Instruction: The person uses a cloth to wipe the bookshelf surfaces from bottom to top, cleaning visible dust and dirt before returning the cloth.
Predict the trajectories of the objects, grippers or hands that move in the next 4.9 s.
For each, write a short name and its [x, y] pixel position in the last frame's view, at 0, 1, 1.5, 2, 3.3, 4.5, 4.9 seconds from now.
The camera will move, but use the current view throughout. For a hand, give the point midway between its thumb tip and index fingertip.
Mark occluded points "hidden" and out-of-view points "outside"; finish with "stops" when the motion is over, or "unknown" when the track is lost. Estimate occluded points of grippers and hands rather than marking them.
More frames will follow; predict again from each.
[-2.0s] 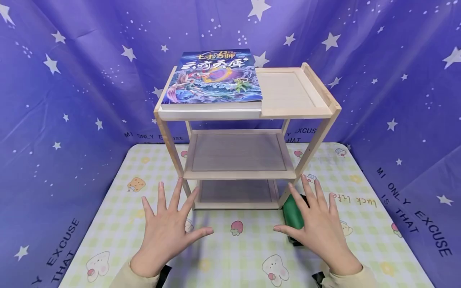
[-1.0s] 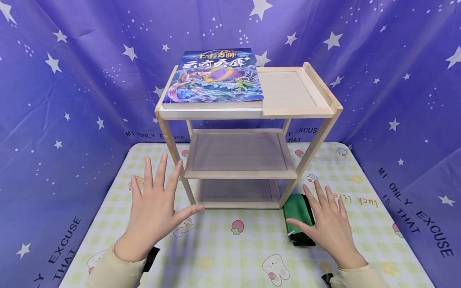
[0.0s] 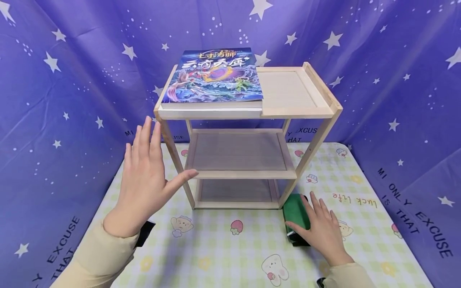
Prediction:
green cleaning cloth: [296, 215] [296, 215] [293, 214] [293, 213] [292, 212] [294, 217] [283, 216]
left hand: [180, 147] [176, 105] [172, 92] [173, 78] [189, 71] [189, 73] [191, 75]
right hand: [301, 209] [296, 210] [296, 207] [296, 208] [296, 210] [303, 216] [292, 215]

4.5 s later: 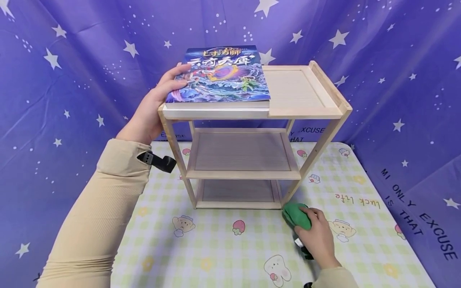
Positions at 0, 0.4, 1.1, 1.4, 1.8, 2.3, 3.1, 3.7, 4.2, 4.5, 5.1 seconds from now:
green cleaning cloth: [297, 218] [287, 218] [278, 217] [274, 213] [269, 208] [267, 207] [265, 206] [263, 205] [257, 204] [254, 204] [243, 203]
right hand: [306, 217] [295, 216] [285, 215] [281, 211] [275, 209] [274, 208] [271, 209] [271, 209] [265, 208] [262, 208] [251, 208]

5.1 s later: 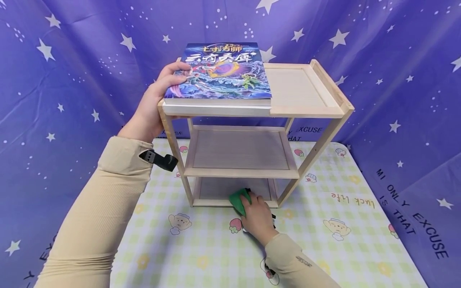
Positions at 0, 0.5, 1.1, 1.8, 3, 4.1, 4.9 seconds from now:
green cleaning cloth: [241, 202] [232, 201] [219, 201] [209, 199] [205, 190] [216, 191] [225, 190]
right hand: [248, 206] [240, 206] [227, 204] [217, 201] [214, 192] [226, 194] [235, 192]

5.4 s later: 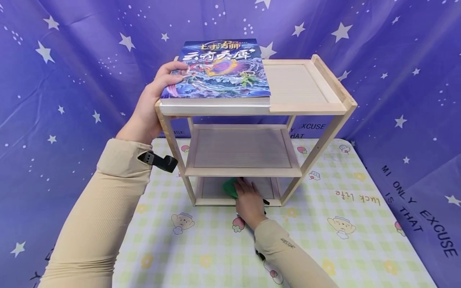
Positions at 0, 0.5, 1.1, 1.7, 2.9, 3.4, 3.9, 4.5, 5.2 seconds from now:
green cleaning cloth: [232, 188] [243, 186] [248, 185] [252, 185] [258, 182] [259, 183] [259, 182] [256, 186] [251, 187]
right hand: [243, 190] [255, 187] [260, 185] [265, 184] [268, 180] [271, 181] [270, 181] [267, 184] [260, 188]

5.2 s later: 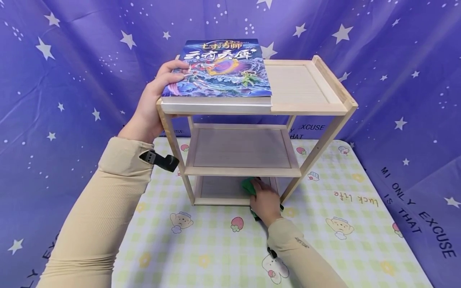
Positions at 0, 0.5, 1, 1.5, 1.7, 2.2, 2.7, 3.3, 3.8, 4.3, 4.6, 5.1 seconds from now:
green cleaning cloth: [250, 187] [247, 188] [242, 188] [239, 188] [237, 188] [233, 189] [230, 189] [232, 188] [232, 189] [227, 189] [222, 190] [217, 190]
right hand: [259, 188] [256, 188] [251, 189] [249, 189] [247, 189] [243, 190] [239, 191] [242, 190] [243, 191] [238, 192] [233, 192] [228, 191]

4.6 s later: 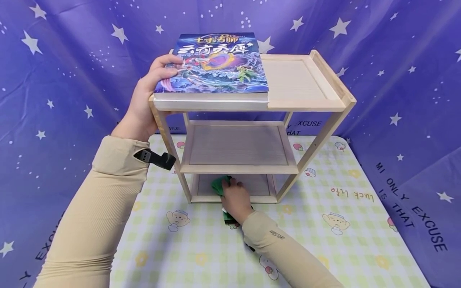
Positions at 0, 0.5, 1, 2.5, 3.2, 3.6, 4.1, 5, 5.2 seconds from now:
green cleaning cloth: [219, 187] [214, 188] [208, 188] [200, 192] [201, 197] [206, 197] [216, 193] [227, 191] [230, 191]
right hand: [230, 190] [225, 189] [217, 188] [205, 196] [206, 201] [213, 200] [223, 197] [235, 192] [239, 192]

